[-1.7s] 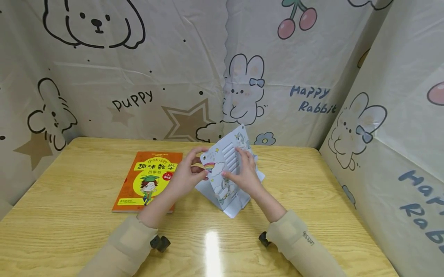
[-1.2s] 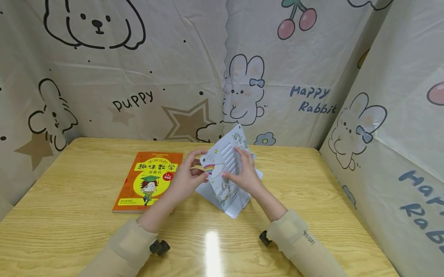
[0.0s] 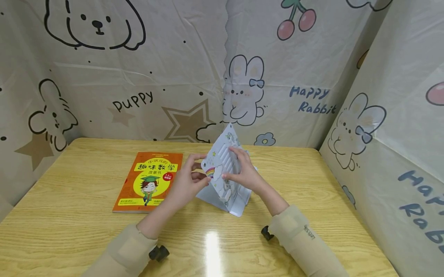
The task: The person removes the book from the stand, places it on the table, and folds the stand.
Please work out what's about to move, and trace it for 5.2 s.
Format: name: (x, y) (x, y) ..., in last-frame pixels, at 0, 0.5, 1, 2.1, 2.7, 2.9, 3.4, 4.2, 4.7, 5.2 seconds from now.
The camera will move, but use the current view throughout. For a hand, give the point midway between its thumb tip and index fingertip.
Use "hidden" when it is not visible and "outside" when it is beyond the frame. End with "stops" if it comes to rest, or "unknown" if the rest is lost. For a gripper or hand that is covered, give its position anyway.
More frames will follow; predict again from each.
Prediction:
left hand: (209, 167) (210, 169) (210, 171) (210, 174) (211, 177) (211, 177) (211, 177) (209, 175) (217, 172) (224, 170)
right hand: (226, 160) (224, 160) (224, 161) (222, 163) (220, 163) (220, 163) (221, 164) (232, 169) (230, 176) (229, 177)

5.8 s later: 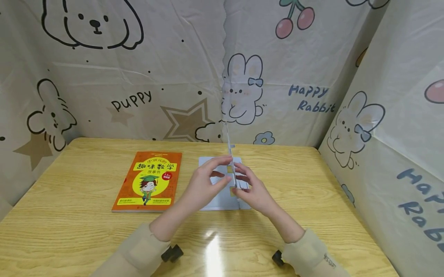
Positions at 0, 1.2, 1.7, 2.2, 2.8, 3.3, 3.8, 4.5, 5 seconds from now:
left hand: (231, 167) (218, 170) (216, 172) (216, 174) (217, 176) stops
right hand: (232, 175) (245, 173) stops

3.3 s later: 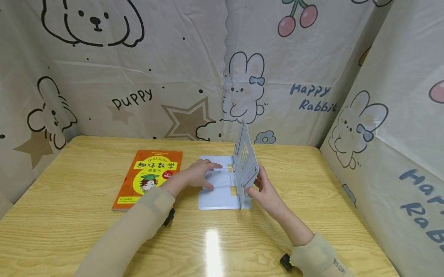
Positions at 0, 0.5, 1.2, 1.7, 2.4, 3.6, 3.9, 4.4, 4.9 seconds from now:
light blue unicorn book stand: (238, 173) (238, 173) (238, 173) (238, 173) (237, 173) (232, 172) (228, 172) (223, 170) (221, 170)
left hand: (218, 177) (219, 178) (219, 180) (218, 178) (215, 165) (222, 156) (221, 153) (217, 150) (214, 152)
right hand: (247, 173) (246, 173) (246, 173) (246, 173) (244, 173) (234, 175) (231, 175) (225, 177) (221, 179)

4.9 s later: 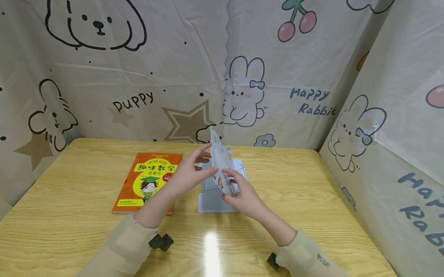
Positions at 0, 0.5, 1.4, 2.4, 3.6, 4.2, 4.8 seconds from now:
light blue unicorn book stand: (222, 172) (219, 172) (218, 175) (217, 178) (216, 179) stops
left hand: (215, 155) (209, 159) (200, 166) (191, 174) (189, 178) (192, 180) (190, 183)
right hand: (222, 181) (221, 184) (237, 174) (237, 174) (239, 177) stops

